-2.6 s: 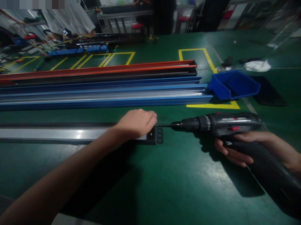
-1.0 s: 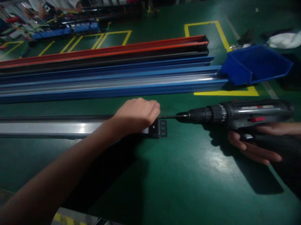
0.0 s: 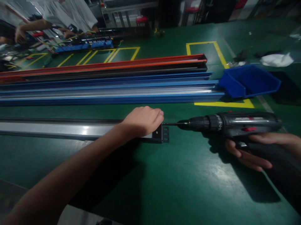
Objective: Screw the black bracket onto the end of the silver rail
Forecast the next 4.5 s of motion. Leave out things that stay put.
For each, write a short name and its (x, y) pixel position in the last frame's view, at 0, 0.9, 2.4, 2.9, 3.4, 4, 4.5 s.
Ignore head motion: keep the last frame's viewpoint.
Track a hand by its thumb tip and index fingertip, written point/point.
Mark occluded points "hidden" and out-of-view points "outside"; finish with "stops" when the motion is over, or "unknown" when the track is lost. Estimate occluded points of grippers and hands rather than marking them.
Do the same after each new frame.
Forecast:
black cordless drill: (256, 133) (258, 133) hidden hidden (258, 133) (263, 136) (268, 142)

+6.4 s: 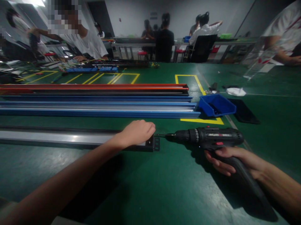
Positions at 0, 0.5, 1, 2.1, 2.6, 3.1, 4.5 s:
black cordless drill: (225, 147) (224, 147) (224, 146) (221, 143) stops
right hand: (218, 153)/(210, 158) (216, 152)/(208, 157) (216, 150)/(208, 155) (215, 146)/(206, 151) stops

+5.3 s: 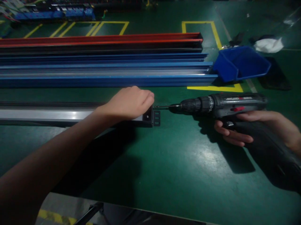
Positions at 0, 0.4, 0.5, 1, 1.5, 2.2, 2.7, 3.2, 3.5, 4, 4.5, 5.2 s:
black cordless drill: (245, 113) (244, 113) (243, 113) (244, 113) (244, 113) (244, 113) (246, 112) (249, 116) stops
right hand: (235, 116)/(221, 121) (234, 116)/(220, 121) (234, 116)/(220, 121) (235, 116)/(220, 122) (234, 116)/(220, 121) (235, 116)/(219, 122) (236, 118)/(217, 122) (236, 124)/(223, 129) (237, 124)/(223, 131) (237, 124)/(225, 132) (237, 124)/(226, 132) (237, 124)/(224, 130)

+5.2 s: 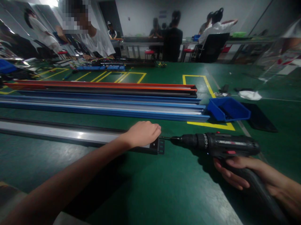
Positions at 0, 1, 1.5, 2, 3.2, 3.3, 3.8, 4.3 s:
right hand: (228, 160)/(219, 165) (228, 160)/(216, 165) (226, 158)/(215, 163) (226, 158)/(215, 163) (226, 157)/(215, 162) stops

